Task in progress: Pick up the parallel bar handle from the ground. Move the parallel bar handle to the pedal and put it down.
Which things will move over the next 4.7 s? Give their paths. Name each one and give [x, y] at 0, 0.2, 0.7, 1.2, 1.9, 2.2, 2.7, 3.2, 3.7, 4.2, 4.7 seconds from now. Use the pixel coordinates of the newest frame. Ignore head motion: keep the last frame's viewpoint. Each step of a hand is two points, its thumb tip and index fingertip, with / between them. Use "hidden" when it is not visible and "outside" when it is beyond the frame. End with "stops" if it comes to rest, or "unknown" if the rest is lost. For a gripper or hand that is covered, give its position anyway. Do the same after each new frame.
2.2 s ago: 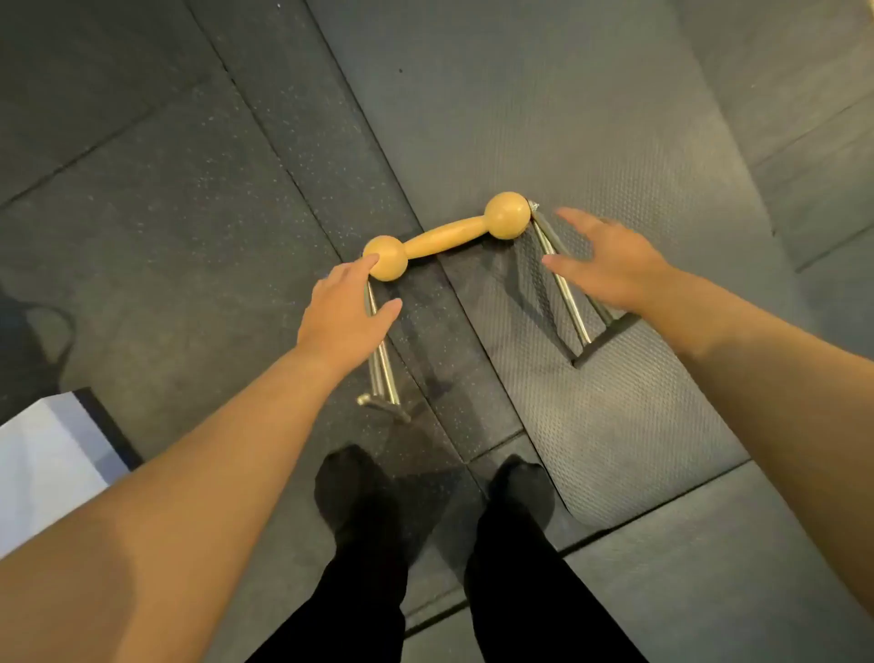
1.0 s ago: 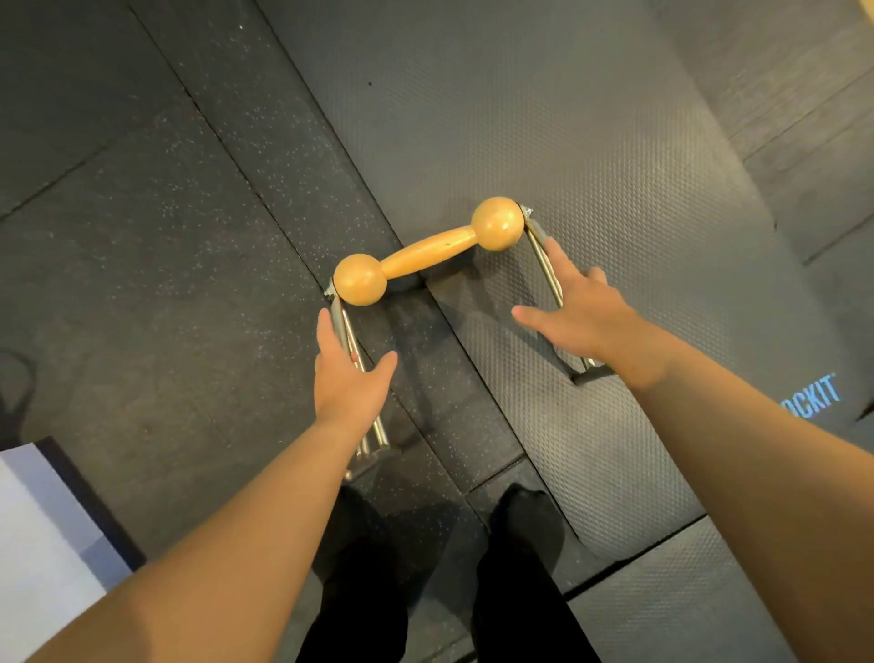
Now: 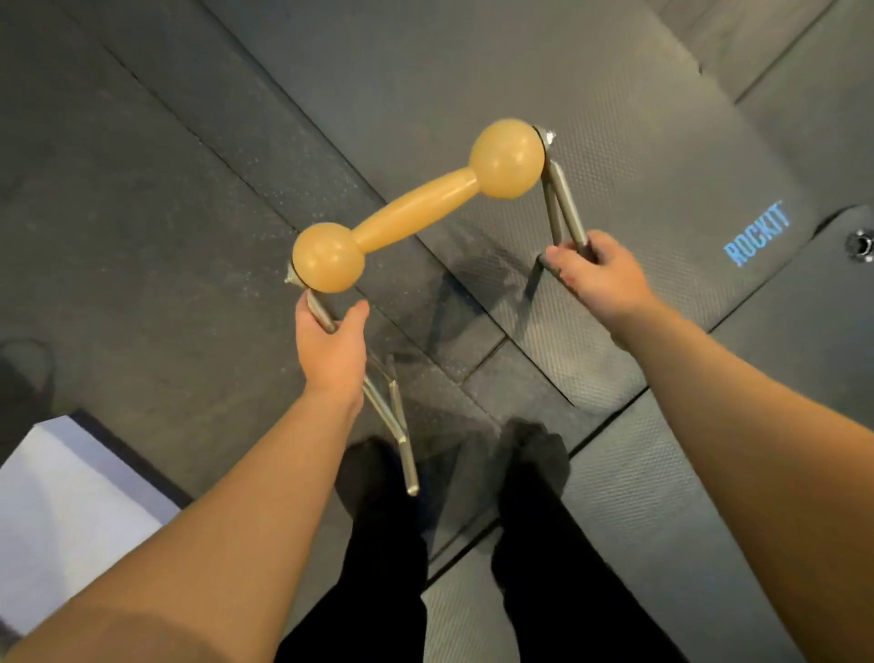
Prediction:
wooden parallel bar handle with metal legs: [417, 211] [421, 214] [544, 263] hidden hidden hidden hidden hidden hidden hidden hidden
left hand: [363, 300]/[327, 292] [367, 310]/[325, 295] [411, 345]/[397, 361] unknown
right hand: [547, 247]/[562, 262] [556, 256]/[574, 271] [689, 330]/[704, 352] unknown

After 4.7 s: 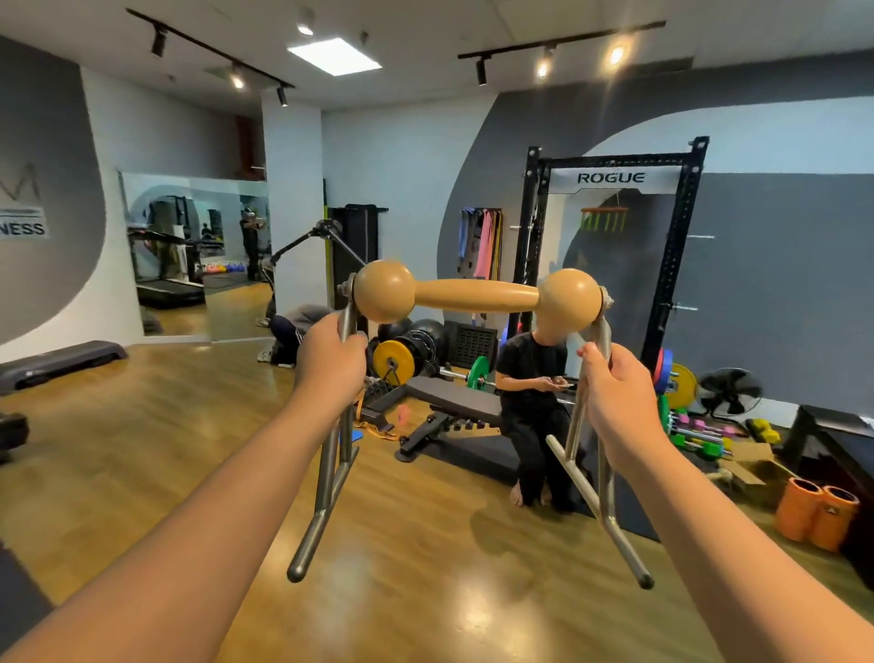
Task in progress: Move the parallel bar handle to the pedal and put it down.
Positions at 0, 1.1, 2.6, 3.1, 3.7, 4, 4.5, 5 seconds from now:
wooden parallel bar handle with metal legs: [477, 297] [458, 257] [300, 250] [248, 250] [191, 245] [162, 240] [100, 238] [60, 235]
left hand: [357, 334]/[364, 338] [411, 275]/[418, 276] [274, 266]/[281, 266] [223, 264]/[230, 265] [167, 256]/[171, 257] [140, 251]/[144, 250] [71, 248]/[73, 247] [32, 245]/[38, 244]
right hand: [591, 337]/[578, 353] [500, 273]/[497, 281] [327, 258]/[326, 263] [276, 256]/[275, 262] [219, 252]/[218, 256] [189, 246]/[187, 250] [130, 243]/[130, 246] [92, 241]/[91, 246]

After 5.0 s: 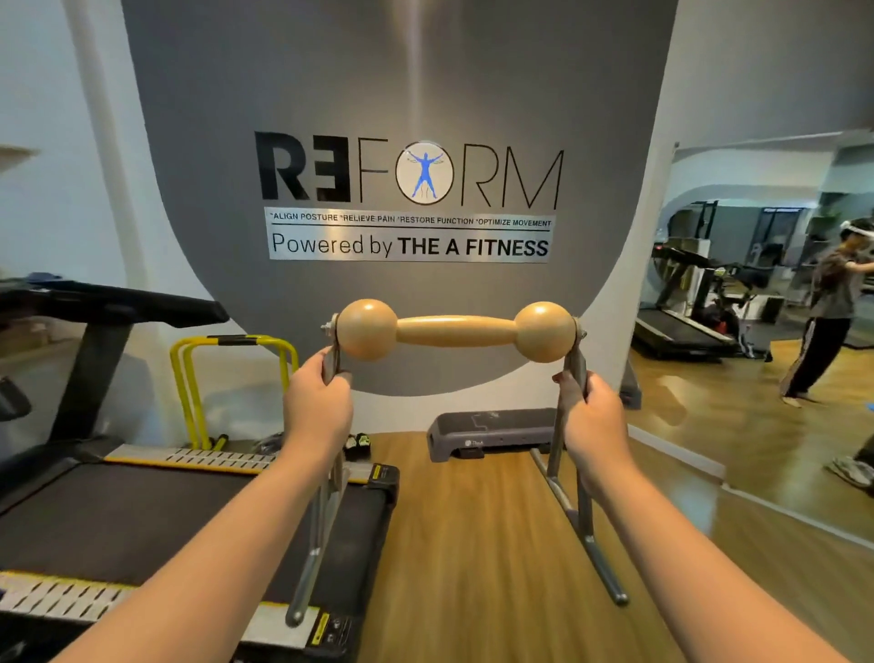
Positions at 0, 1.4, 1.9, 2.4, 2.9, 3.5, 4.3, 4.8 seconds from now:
wooden parallel bar handle with metal legs: [456, 332] [485, 272] [496, 277] [496, 297] [491, 336] [481, 380] [478, 389] [477, 388]
left hand: [340, 377]/[349, 379] [446, 289]/[445, 288] [466, 292]/[469, 289] [470, 306]/[469, 304] [469, 349]/[469, 342] [461, 388]/[460, 385] [459, 397]/[457, 394] [459, 397]/[456, 395]
right hand: [564, 369]/[555, 386] [523, 284]/[521, 291] [530, 290]/[526, 289] [525, 307]/[521, 306] [518, 343]/[516, 340] [509, 386]/[505, 385] [503, 394]/[499, 394] [502, 393]/[497, 394]

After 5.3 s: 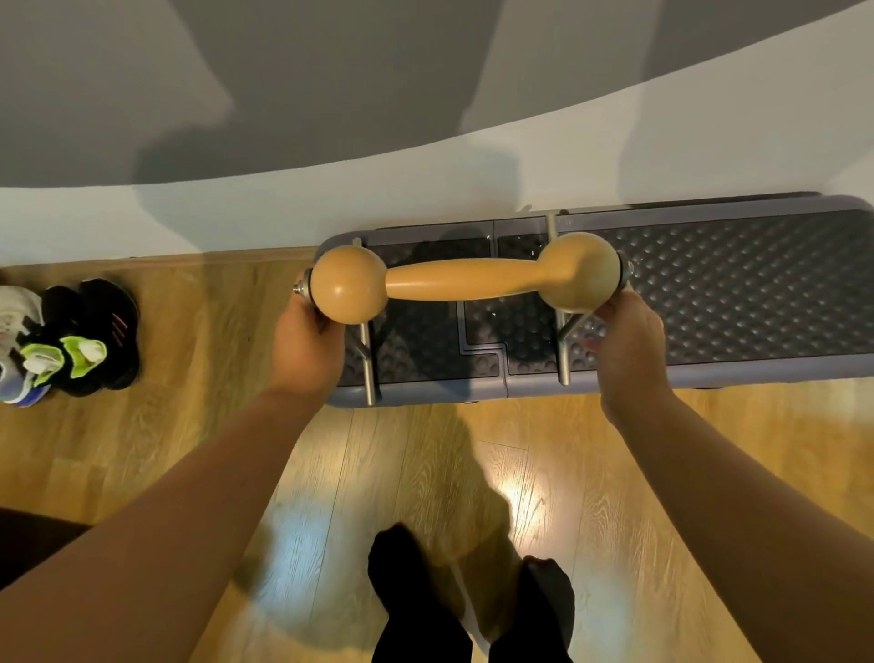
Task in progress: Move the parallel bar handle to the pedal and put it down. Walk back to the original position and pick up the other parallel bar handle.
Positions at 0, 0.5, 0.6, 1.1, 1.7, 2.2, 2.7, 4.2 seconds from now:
wooden parallel bar handle with metal legs: [463, 280] [467, 260] [466, 257] [467, 257] [469, 259] [469, 259] hidden hidden
left hand: [335, 307]/[337, 300] [343, 283]/[343, 271] [345, 278]/[344, 267] [349, 286]/[326, 252] [336, 336]/[342, 332] unknown
right hand: [617, 293]/[585, 312] [619, 278]/[593, 278] [618, 275]/[595, 271] [615, 277]/[585, 293] [610, 333]/[601, 360] unknown

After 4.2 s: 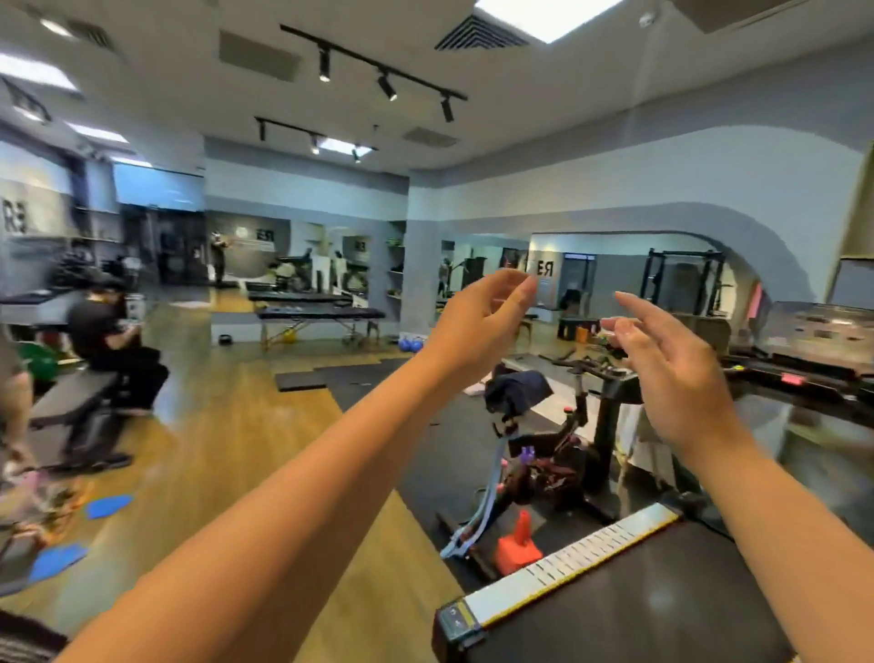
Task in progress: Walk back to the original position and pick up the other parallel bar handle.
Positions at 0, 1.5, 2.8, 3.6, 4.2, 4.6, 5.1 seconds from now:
left hand: [534, 282]/[536, 283] [284, 279]/[287, 273] [281, 258]/[284, 256] [273, 260]/[275, 258] stops
right hand: [629, 321]/[615, 287] [340, 279]/[340, 266] [310, 262]/[311, 255] [297, 261]/[298, 256] [293, 261]/[294, 257] stops

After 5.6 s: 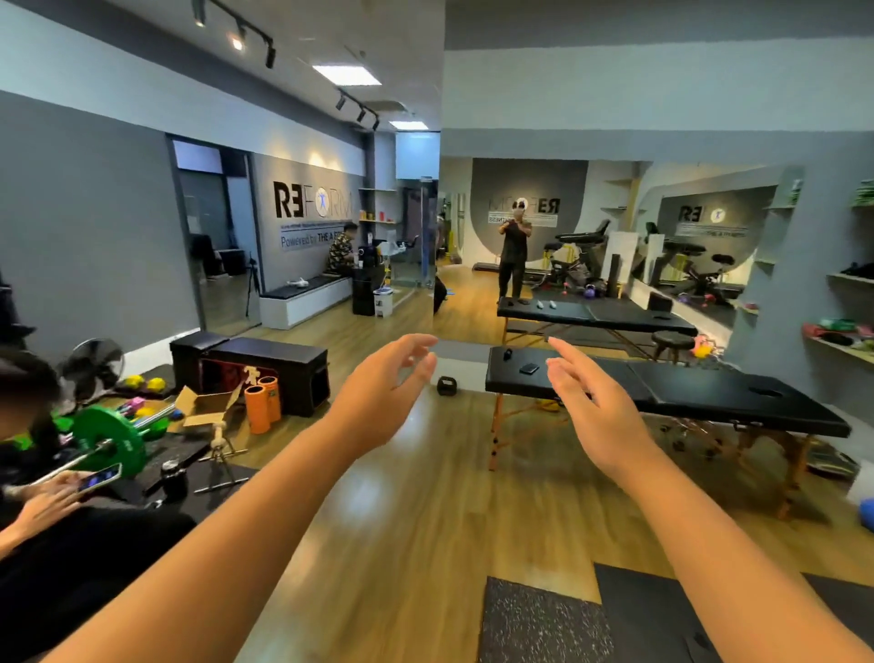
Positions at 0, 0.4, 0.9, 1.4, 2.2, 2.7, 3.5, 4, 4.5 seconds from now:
left hand: [431, 356]/[435, 338] [419, 296]/[416, 285] [419, 266]/[417, 261] [410, 265]/[407, 260] [340, 257]/[334, 253] [314, 257]/[309, 254] [242, 275]/[232, 271] [209, 292]/[193, 284] [194, 337]/[174, 336]
right hand: [553, 363]/[549, 335] [493, 298]/[488, 281] [461, 267]/[459, 257] [439, 265]/[436, 258] [369, 252]/[363, 247] [337, 250]/[330, 246] [256, 258]/[245, 257] [211, 279]/[201, 280] [191, 323]/[180, 327]

